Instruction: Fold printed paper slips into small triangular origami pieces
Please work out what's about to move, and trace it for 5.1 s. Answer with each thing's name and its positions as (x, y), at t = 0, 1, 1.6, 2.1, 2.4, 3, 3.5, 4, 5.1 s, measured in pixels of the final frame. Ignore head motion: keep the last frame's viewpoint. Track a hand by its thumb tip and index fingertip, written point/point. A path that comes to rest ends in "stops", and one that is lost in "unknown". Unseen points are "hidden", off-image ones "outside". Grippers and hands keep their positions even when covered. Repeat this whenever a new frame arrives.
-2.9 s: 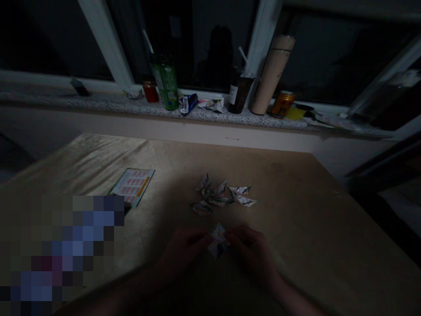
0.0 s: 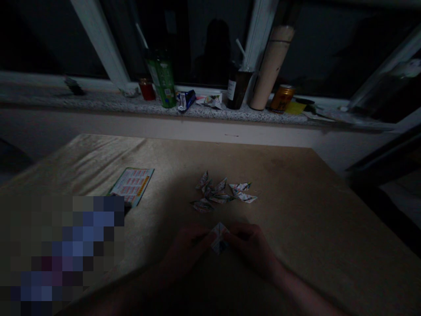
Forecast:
folded printed paper slip: (219, 238) (216, 230) (216, 233) (217, 237) (219, 237) (223, 238) (223, 246) (222, 247) (219, 229)
left hand: (214, 232)/(213, 248) (213, 232)/(214, 237) (211, 228)/(214, 239) (213, 231)/(217, 241) (215, 234)/(215, 244) (217, 236)/(220, 246) (220, 241)/(222, 250) (219, 242)/(220, 251) (211, 227)/(216, 234)
right hand: (224, 234)/(224, 244) (224, 231)/(225, 234) (225, 235)/(227, 239) (224, 236)/(220, 244) (225, 233)/(223, 246) (223, 237)/(226, 248) (222, 235)/(229, 248) (223, 233)/(228, 247) (227, 226)/(226, 240)

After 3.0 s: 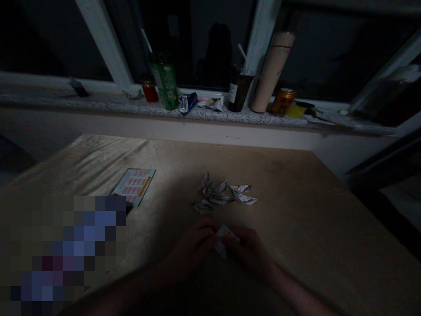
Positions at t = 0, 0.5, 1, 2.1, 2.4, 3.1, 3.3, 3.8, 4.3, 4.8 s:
folded printed paper slip: (224, 240) (224, 247) (223, 248) (219, 230) (220, 230) (224, 224) (219, 225) (214, 227) (217, 233) (215, 237)
left hand: (218, 238)/(221, 247) (221, 242)/(223, 251) (220, 243)/(221, 253) (212, 228)/(217, 236) (213, 229)/(218, 235) (215, 237)/(216, 233) (217, 242)/(219, 226) (213, 240)/(215, 224) (212, 233)/(217, 232) (213, 231)/(219, 235)
right hand: (224, 238)/(226, 250) (223, 236)/(230, 250) (224, 235)/(228, 249) (228, 227)/(227, 242) (230, 227)/(227, 240) (236, 235)/(234, 235) (230, 240)/(224, 234) (221, 251)/(215, 240) (230, 233)/(227, 216) (229, 253)/(215, 244)

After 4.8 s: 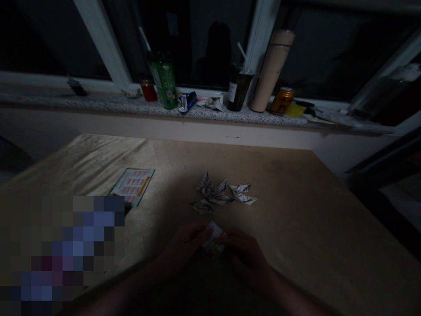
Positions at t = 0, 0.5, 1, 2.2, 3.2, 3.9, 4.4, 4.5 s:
folded printed paper slip: (214, 237) (214, 235) (217, 236) (217, 233) (221, 229) stops
left hand: (212, 231)/(218, 235) (213, 234)/(215, 243) (213, 237)/(215, 246) (215, 241)/(213, 253) (212, 231)/(217, 251) (210, 230)/(216, 256) (210, 232)/(218, 252) (210, 232)/(218, 251)
right hand: (228, 254)/(214, 244) (222, 251)/(213, 247) (222, 244)/(218, 238) (221, 236)/(219, 244) (225, 232)/(224, 242) (225, 237)/(225, 248) (224, 233)/(227, 250) (224, 233)/(229, 248)

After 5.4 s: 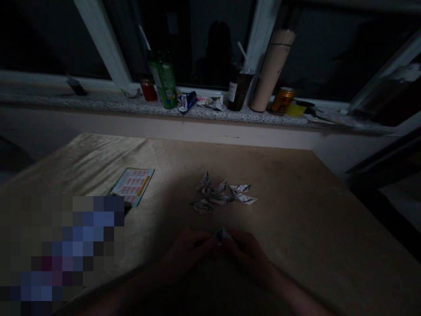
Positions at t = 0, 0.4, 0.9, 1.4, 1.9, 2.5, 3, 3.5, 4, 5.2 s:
folded printed paper slip: (222, 235) (224, 237) (223, 239) (223, 243) (221, 234) (217, 232) (219, 225) (218, 230) (217, 230) (224, 234)
left hand: (217, 241)/(216, 257) (217, 244)/(213, 260) (216, 241)/(211, 256) (219, 248)/(216, 260) (214, 236)/(212, 255) (214, 235)/(214, 254) (210, 226)/(213, 246) (214, 240)/(216, 219) (212, 241)/(218, 221) (216, 241)/(217, 235)
right hand: (223, 238)/(220, 253) (219, 244)/(223, 257) (224, 237)/(225, 252) (224, 236)/(227, 252) (223, 235)/(223, 250) (225, 237)/(231, 252) (231, 232)/(232, 245) (231, 234)/(235, 248) (230, 232)/(229, 247) (226, 231)/(231, 242)

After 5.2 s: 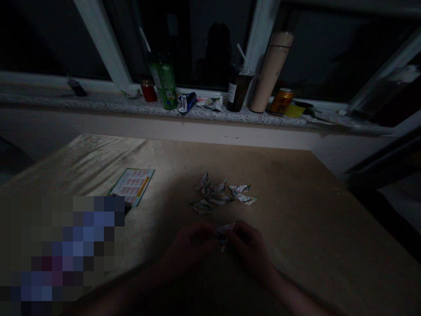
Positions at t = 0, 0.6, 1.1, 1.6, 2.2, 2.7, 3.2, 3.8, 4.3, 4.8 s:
folded printed paper slip: (224, 234) (224, 241) (221, 233) (220, 235) (220, 235) (219, 234) (218, 232) (215, 232) (217, 235) (217, 238)
left hand: (215, 241)/(216, 235) (217, 239)/(215, 244) (214, 230)/(215, 234) (214, 240)/(224, 229) (221, 249)/(223, 230) (219, 243)/(224, 225) (220, 238)/(225, 238) (212, 235)/(218, 234) (220, 249)/(220, 238) (222, 252)/(217, 257)
right hand: (226, 231)/(231, 242) (222, 237)/(226, 255) (225, 236)/(223, 248) (221, 240)/(220, 228) (221, 244)/(220, 233) (226, 241)/(220, 225) (226, 242)/(219, 229) (223, 246)/(215, 236) (232, 235)/(225, 227) (221, 241)/(220, 251)

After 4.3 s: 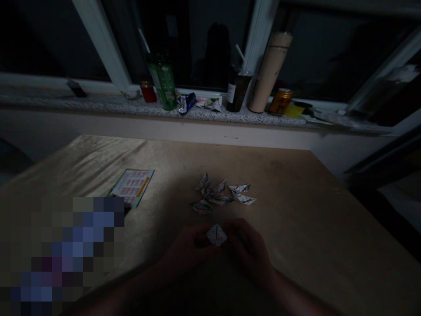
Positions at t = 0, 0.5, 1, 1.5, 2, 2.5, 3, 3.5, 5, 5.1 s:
folded printed paper slip: (216, 235) (216, 238) (218, 246) (217, 249) (220, 244) (220, 245) (227, 241) (221, 244) (216, 243) (214, 240)
left hand: (220, 250)/(220, 238) (221, 252)/(217, 257) (223, 259)/(220, 270) (222, 260)/(218, 269) (221, 258)/(215, 272) (222, 260)/(215, 276) (215, 239)/(212, 259) (216, 237)/(211, 255) (212, 234)/(212, 243) (212, 231)/(209, 242)
right hand: (232, 235)/(225, 227) (221, 241)/(219, 251) (218, 245)/(220, 256) (219, 239)/(224, 258) (216, 244)/(221, 260) (216, 245)/(221, 265) (220, 234)/(223, 252) (223, 233)/(218, 251) (213, 250)/(220, 266) (212, 250)/(217, 260)

